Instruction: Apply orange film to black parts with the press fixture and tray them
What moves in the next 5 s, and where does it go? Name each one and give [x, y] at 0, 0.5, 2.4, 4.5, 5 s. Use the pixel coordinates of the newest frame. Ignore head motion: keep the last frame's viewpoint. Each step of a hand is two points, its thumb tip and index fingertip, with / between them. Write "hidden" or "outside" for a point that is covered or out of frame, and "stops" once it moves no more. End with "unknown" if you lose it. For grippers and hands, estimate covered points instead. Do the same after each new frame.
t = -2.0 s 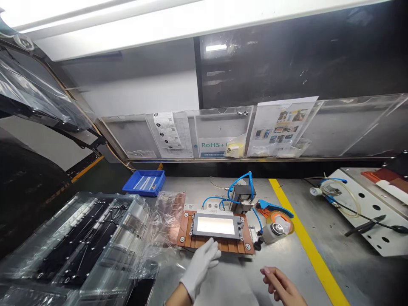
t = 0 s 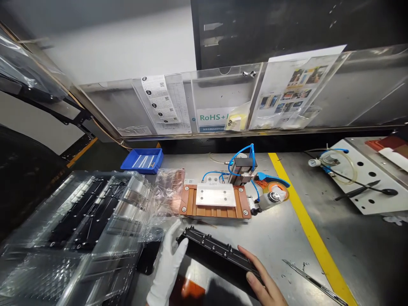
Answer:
white sheet of QR labels: [160, 99] [160, 99] [160, 99] [160, 99] [155, 113]
right hand: [246, 271]/[237, 250] [240, 270]/[235, 252] [242, 287]/[241, 254] unknown

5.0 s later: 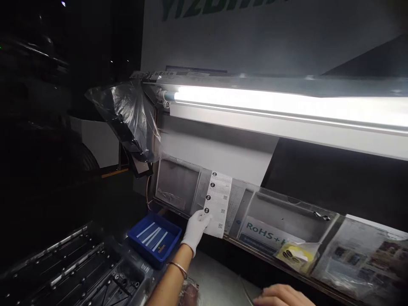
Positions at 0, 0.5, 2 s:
white sheet of QR labels: [217, 204] [210, 203] [214, 193]
left hand: [214, 214]/[211, 213] [201, 215]/[204, 213] [175, 218]/[178, 224]

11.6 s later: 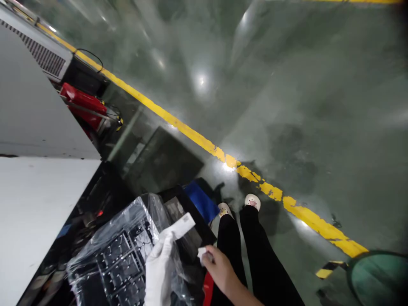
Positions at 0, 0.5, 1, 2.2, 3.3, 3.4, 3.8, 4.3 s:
small white QR label: [179, 227] [167, 225] [175, 228] hidden hidden hidden hidden hidden
left hand: [172, 236]/[176, 230] [158, 241]/[165, 226] [166, 242]/[168, 230] [181, 286]/[183, 266] [179, 280]/[178, 274] [177, 280]/[178, 273] [177, 272]/[182, 265] [177, 273]/[183, 265]
right hand: [203, 256]/[197, 256] [193, 241]/[188, 235] [191, 248]/[186, 237] [170, 214]/[171, 214] [172, 214]/[175, 216] [169, 219]/[171, 224] [165, 213]/[166, 213] [167, 221]/[169, 220]

